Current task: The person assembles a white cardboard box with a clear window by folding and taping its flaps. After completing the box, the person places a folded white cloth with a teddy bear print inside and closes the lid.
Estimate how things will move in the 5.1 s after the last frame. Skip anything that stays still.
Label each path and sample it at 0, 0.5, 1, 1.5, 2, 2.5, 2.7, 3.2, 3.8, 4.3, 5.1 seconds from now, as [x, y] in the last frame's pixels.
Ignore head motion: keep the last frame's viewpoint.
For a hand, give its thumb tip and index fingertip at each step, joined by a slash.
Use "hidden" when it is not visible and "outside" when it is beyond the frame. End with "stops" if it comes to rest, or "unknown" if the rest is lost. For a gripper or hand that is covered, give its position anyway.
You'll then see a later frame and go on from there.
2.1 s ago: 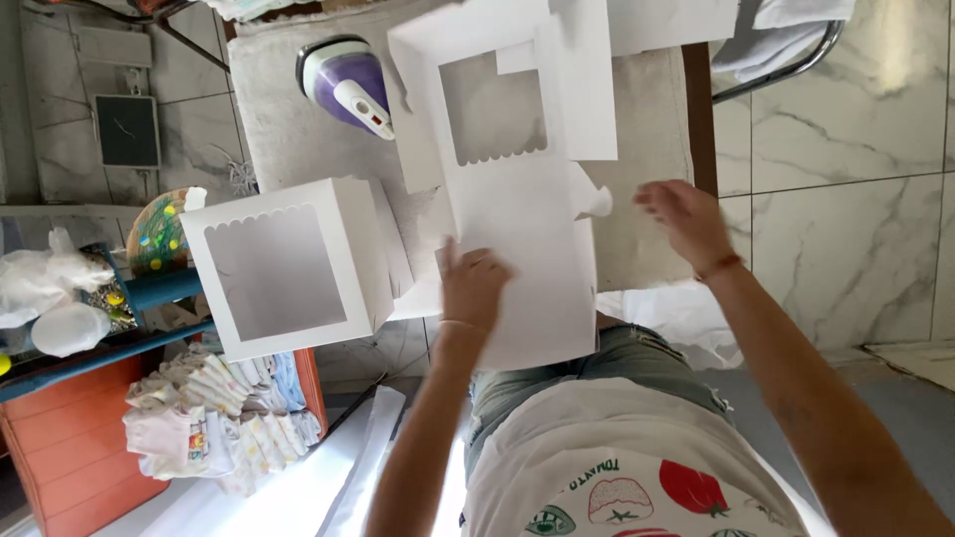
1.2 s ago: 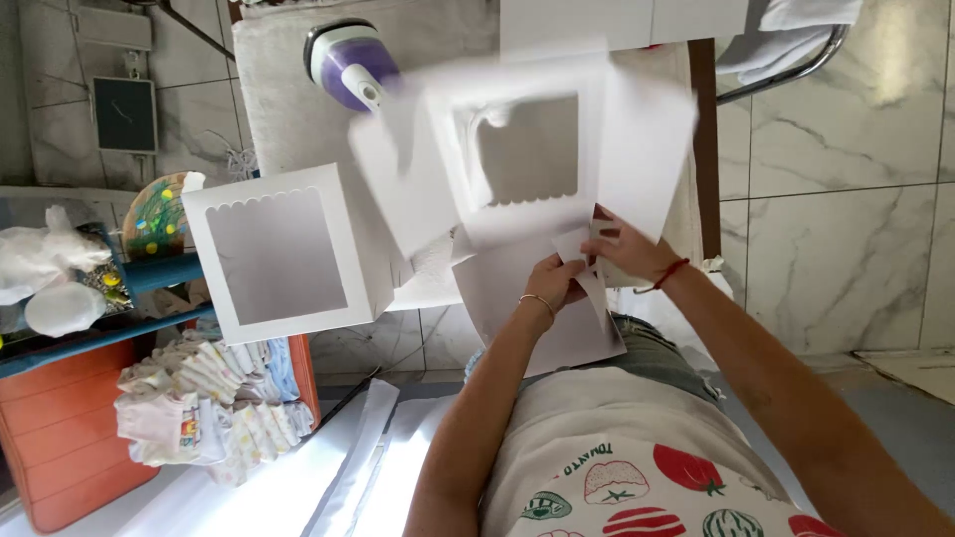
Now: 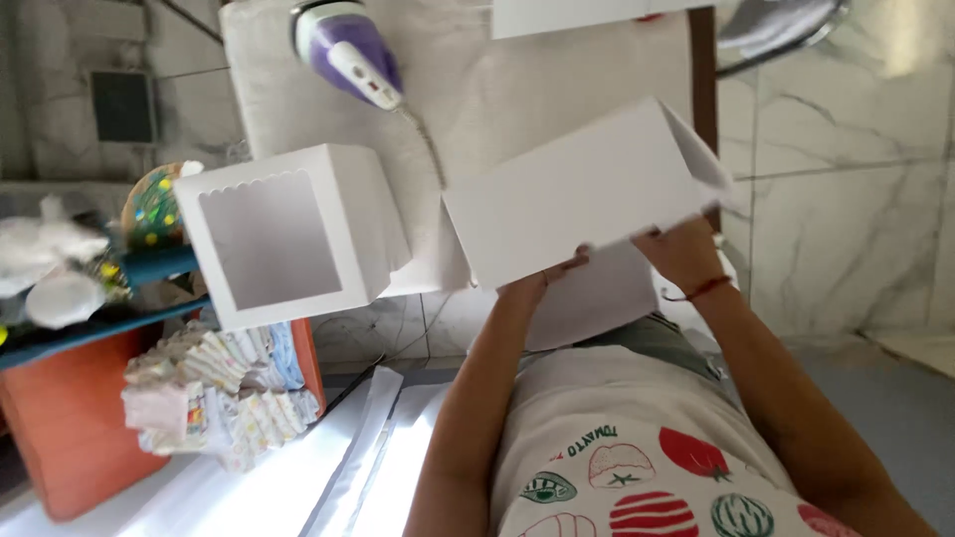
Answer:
white cardboard window box: [582, 216] [584, 202] [592, 226] [592, 239] [586, 200] [617, 200] [610, 205] [582, 213] [558, 214] [575, 235] [572, 174]
left hand: [594, 261]/[583, 260] [622, 223]/[617, 231] [605, 237]/[600, 240] [515, 295]/[492, 278] [490, 280]/[496, 259] [509, 262]/[513, 263] [507, 266]/[509, 271] [463, 217]/[392, 212] [485, 210]/[489, 224] [490, 213]/[506, 242] [679, 257]/[643, 221]
right hand: [618, 243]/[638, 252] [628, 223]/[650, 250] [628, 238]/[643, 250] [658, 309]/[678, 327] [487, 214]/[485, 226] [503, 254]/[511, 245] [518, 282]/[514, 269] [499, 311]/[445, 257] [588, 88]/[480, 116] [498, 190]/[501, 202] [701, 130]/[678, 71]

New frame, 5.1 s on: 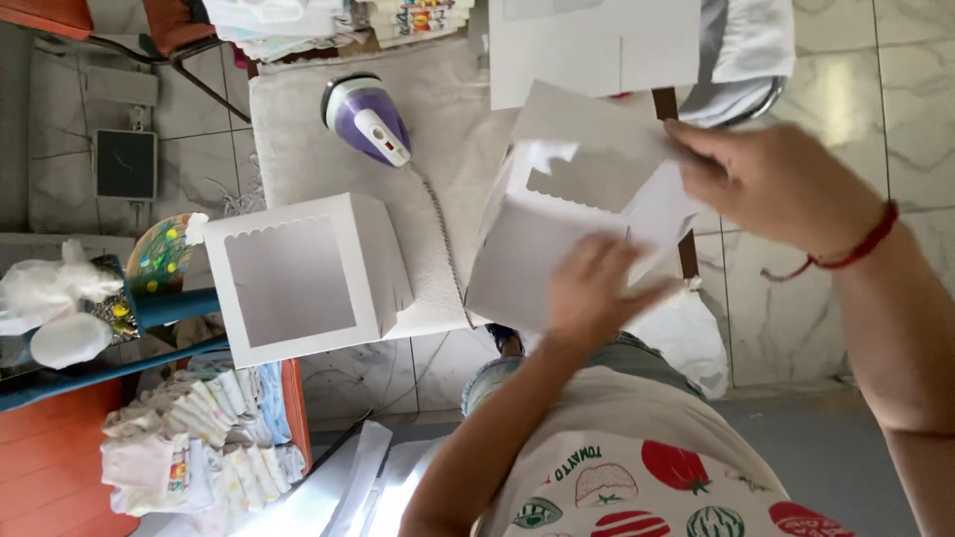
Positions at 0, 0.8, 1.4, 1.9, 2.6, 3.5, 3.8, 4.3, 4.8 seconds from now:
white cardboard window box: [582, 209] [597, 208] [570, 202] [579, 197] [627, 202] [583, 250] [586, 251] [588, 247] [355, 257]
left hand: [677, 280]/[643, 249] [655, 238]/[626, 264] [637, 217]/[614, 239] [634, 223]/[591, 242] [527, 246]/[545, 163] [535, 334]/[553, 312] [558, 327]/[534, 282] [534, 269]/[520, 247] [265, 346]/[247, 337]
right hand: [690, 169]/[667, 125] [700, 112]/[681, 128] [670, 159]/[646, 142] [653, 212]/[651, 160] [725, 203]/[716, 116] [646, 324]/[638, 301] [648, 302]/[659, 262] [642, 263]/[649, 239] [531, 319]/[508, 248]

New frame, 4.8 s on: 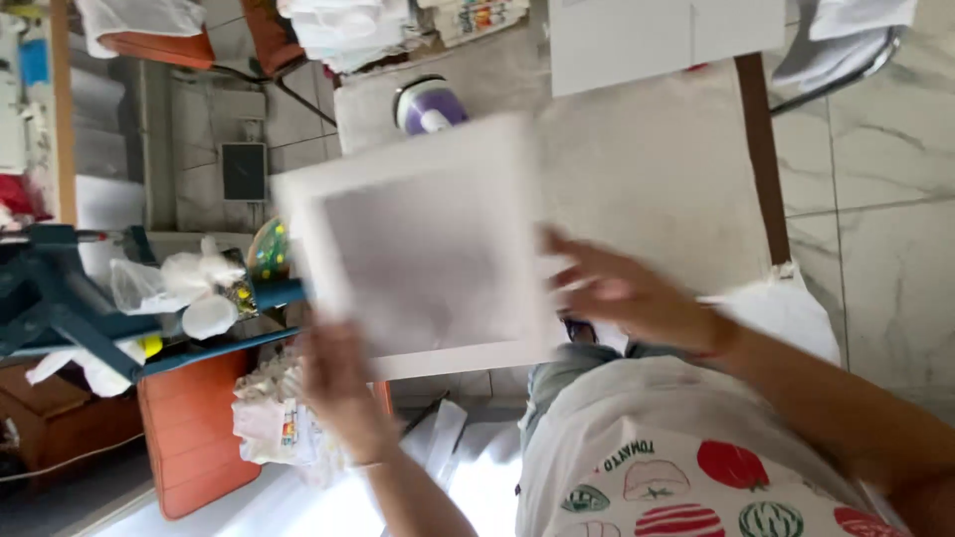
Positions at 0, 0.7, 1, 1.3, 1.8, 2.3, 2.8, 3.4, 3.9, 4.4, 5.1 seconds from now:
white cardboard window box: [418, 254] [347, 264] stops
white cardboard window box: [664, 34] [664, 34] outside [655, 126] [663, 263] [668, 228] [692, 206] [776, 173] outside [669, 136] [612, 165]
left hand: [348, 330]/[334, 322] [385, 335]/[375, 337] [580, 275]/[576, 242] [589, 231]/[568, 239] [538, 272]/[524, 249] [515, 247]/[511, 249] [531, 236]/[495, 207] [549, 246]/[578, 250] [740, 409]/[752, 217] [583, 190]/[580, 168] [558, 257]/[529, 223]
right hand: [574, 309]/[552, 242] [759, 42]/[824, 34] [729, 39]/[763, 55] [684, 289]/[681, 272] [798, 233]/[780, 231] [805, 183]/[809, 183] [850, 169]/[860, 129] outside outside [751, 160]/[733, 161] [714, 214]/[735, 210]

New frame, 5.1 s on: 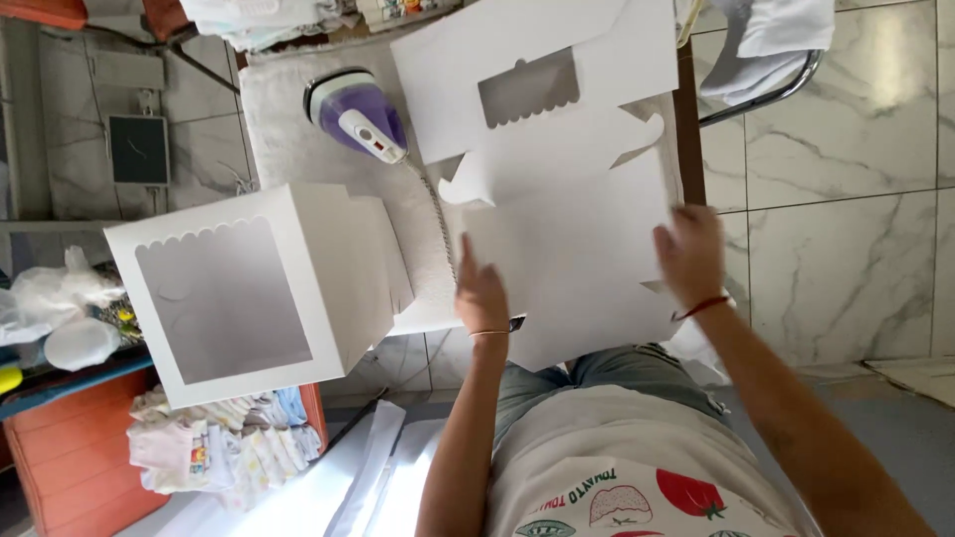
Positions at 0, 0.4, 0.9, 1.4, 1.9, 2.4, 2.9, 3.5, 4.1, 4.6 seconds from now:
left hand: [495, 270]/[465, 233] [576, 263]/[541, 227] [545, 282]/[516, 251] [527, 347]/[510, 340] [546, 312]/[556, 290] [514, 262]/[522, 262] [558, 253]/[538, 279] [626, 253]/[628, 211] [601, 262]/[598, 249] [620, 277]/[621, 229]
right hand: [650, 230]/[670, 227] [580, 252]/[579, 211] [646, 322]/[644, 287] [653, 312]/[669, 302] [622, 315]/[595, 290] [586, 238]/[585, 238] [614, 302]/[621, 293] [629, 337]/[641, 336] [637, 309]/[638, 296] [627, 277]/[634, 282]

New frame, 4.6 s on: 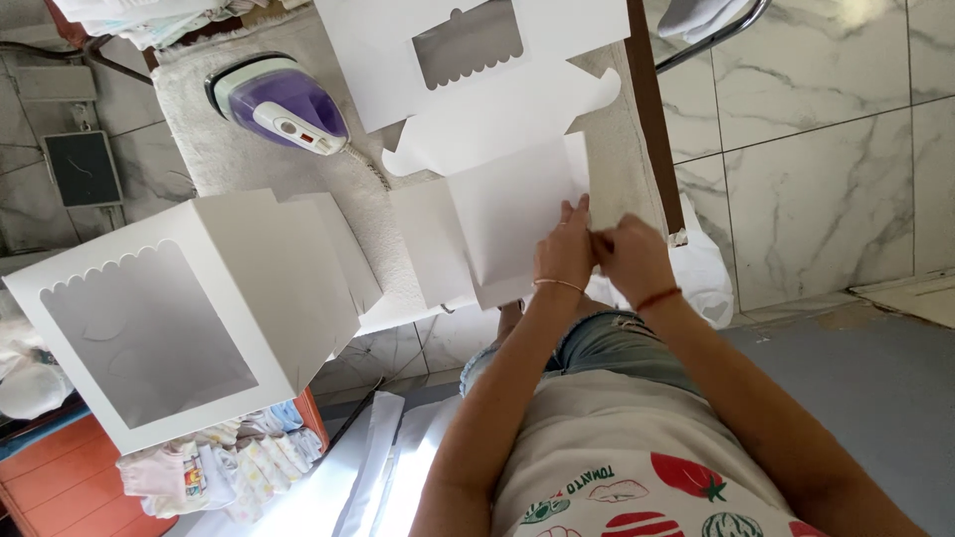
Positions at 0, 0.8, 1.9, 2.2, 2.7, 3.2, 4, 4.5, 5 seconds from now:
white cardboard window box: [504, 154] [500, 158] [509, 149] [508, 143] [503, 139] [524, 197] stops
left hand: [587, 249]/[583, 198] [411, 293]/[443, 272] [510, 260]/[498, 243] [475, 226]/[479, 217] [450, 228]/[458, 214] [473, 308]/[461, 273] [450, 214]/[428, 204] [536, 234]/[499, 197] [621, 253]/[585, 221]
right hand: [594, 247]/[603, 251] [474, 297]/[451, 239] [513, 304]/[494, 292] [495, 294]/[481, 274] [582, 205]/[612, 170] [607, 240]/[611, 250] [605, 178]/[615, 169] [547, 188]/[549, 186] [575, 168]/[589, 168]

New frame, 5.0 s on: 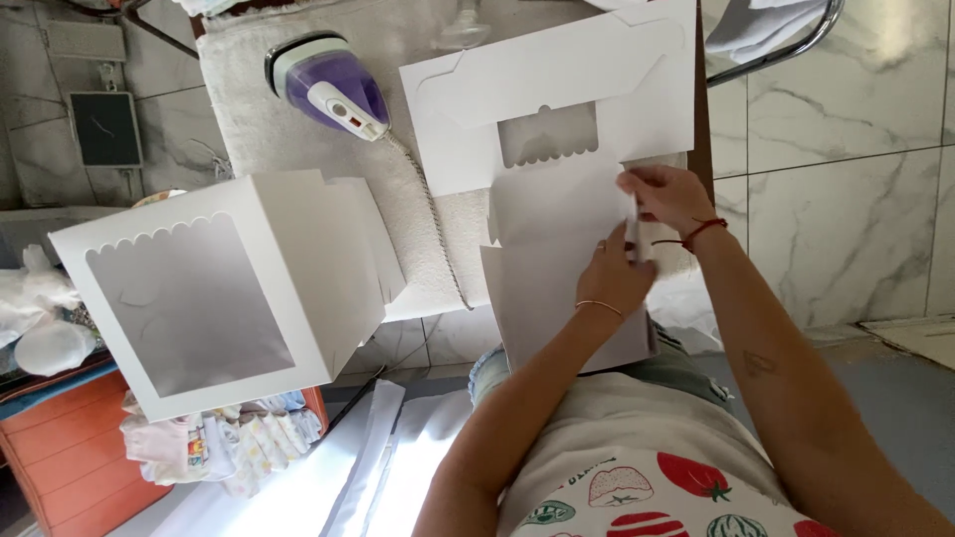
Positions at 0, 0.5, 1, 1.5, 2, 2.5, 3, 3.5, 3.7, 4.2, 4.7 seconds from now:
white cardboard window box: [560, 194] [557, 193] [566, 207] [559, 211] [575, 216] [581, 209] [578, 220] [584, 217] [589, 213] [590, 220] [584, 220]
left hand: [659, 264]/[622, 229] [615, 254]/[613, 262] [601, 241]/[611, 251] [622, 259]/[593, 253] [619, 259]/[585, 250] [633, 258]/[618, 263] [617, 261]/[621, 266] [635, 271]/[636, 239] [662, 291]/[643, 236] [653, 308]/[650, 262] [505, 314]/[469, 271]
right hand: [619, 175]/[631, 176] [625, 185]/[629, 182] [621, 245]/[631, 207] [629, 273]/[650, 276] [642, 271]/[657, 276] [642, 269]/[652, 276] [631, 266]/[639, 256] [638, 254]/[664, 223] [639, 244]/[656, 212] [661, 230]/[671, 207] [519, 242]/[493, 245]

